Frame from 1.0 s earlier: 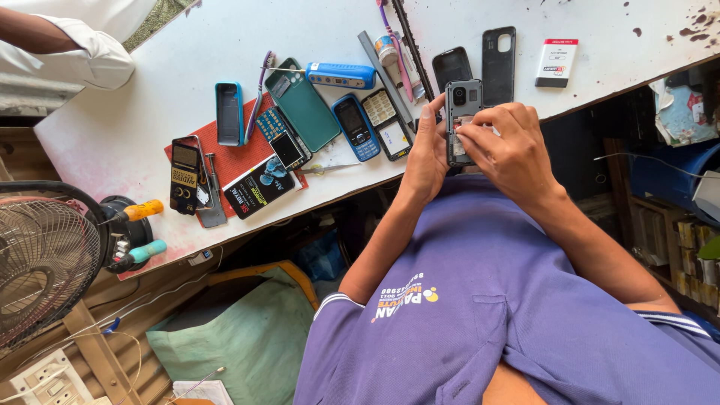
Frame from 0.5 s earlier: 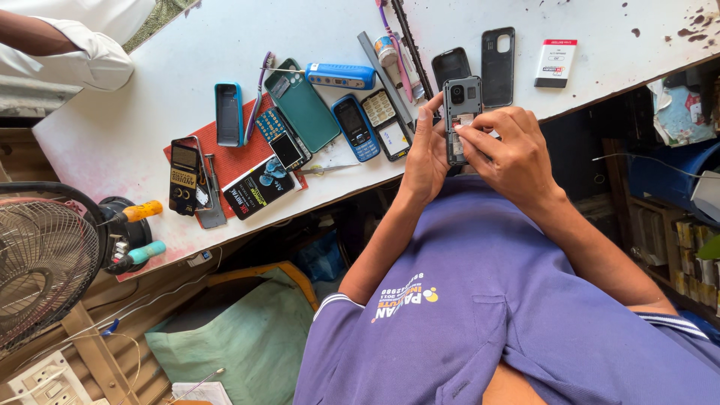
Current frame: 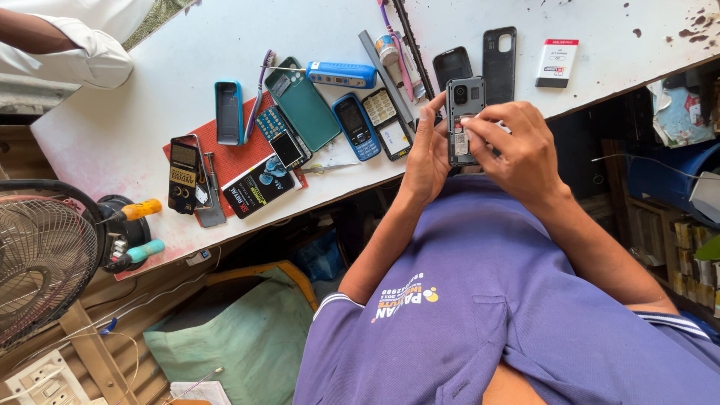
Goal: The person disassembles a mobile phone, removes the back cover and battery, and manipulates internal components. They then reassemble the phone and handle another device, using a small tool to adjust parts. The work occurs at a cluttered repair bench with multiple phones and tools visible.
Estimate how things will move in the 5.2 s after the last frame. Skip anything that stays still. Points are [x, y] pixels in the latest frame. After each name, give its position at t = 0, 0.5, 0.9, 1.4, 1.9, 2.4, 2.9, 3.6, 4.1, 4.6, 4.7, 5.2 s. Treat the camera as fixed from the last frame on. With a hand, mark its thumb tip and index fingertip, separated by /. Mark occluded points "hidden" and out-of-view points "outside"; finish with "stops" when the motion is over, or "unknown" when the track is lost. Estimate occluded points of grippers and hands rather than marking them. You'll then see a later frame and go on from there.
dark grey phone with back cover removed: [465, 121] [465, 123] [460, 128] [450, 121] [408, 136] [455, 143] [484, 144] [508, 137] [517, 142] [559, 135] [578, 136] [616, 151]
left hand: [422, 110]/[453, 92] [423, 111]/[452, 92] [430, 110]/[449, 94] [417, 98]/[431, 80] [398, 108]/[395, 95] [451, 116]/[462, 96] [483, 106]/[492, 96] [463, 128]/[475, 132] [466, 183]/[455, 182] [491, 177]/[478, 198] [488, 180]/[474, 201] [501, 166]/[486, 163]
right hand: [469, 133]/[467, 122] [466, 141]/[464, 131] [459, 146]/[461, 133] [474, 143]/[478, 125] [487, 141]/[490, 129] [462, 165]/[465, 144] [489, 168]/[488, 150] [490, 170]/[506, 143] [518, 167]/[515, 146] [557, 162]/[560, 134] [573, 162]/[574, 135] [611, 174]/[611, 147]

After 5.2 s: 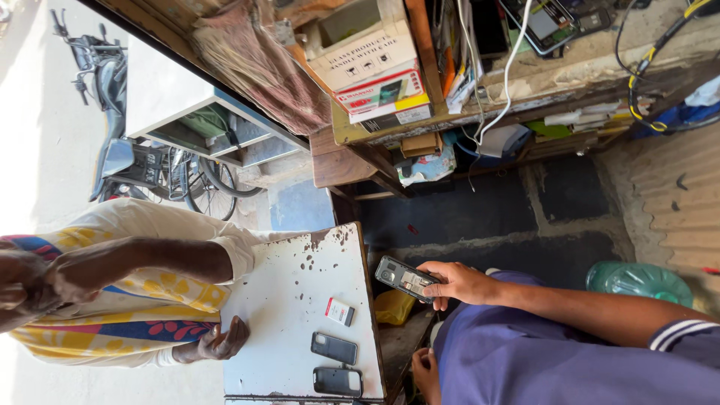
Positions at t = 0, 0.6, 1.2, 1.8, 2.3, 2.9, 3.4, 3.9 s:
dark grey phone with back cover removed: [408, 280] [407, 311] [397, 341] outside outside outside outside outside
left hand: [426, 331]/[425, 337] [391, 300]/[406, 286] [376, 343]/[369, 330] outside outside outside/[366, 394] outside/[368, 391] outside
right hand: [421, 291]/[409, 277] [424, 321]/[415, 310] [415, 340]/[407, 335] [357, 342]/[352, 338] [351, 353]/[350, 346] outside outside [356, 400]/[340, 390]

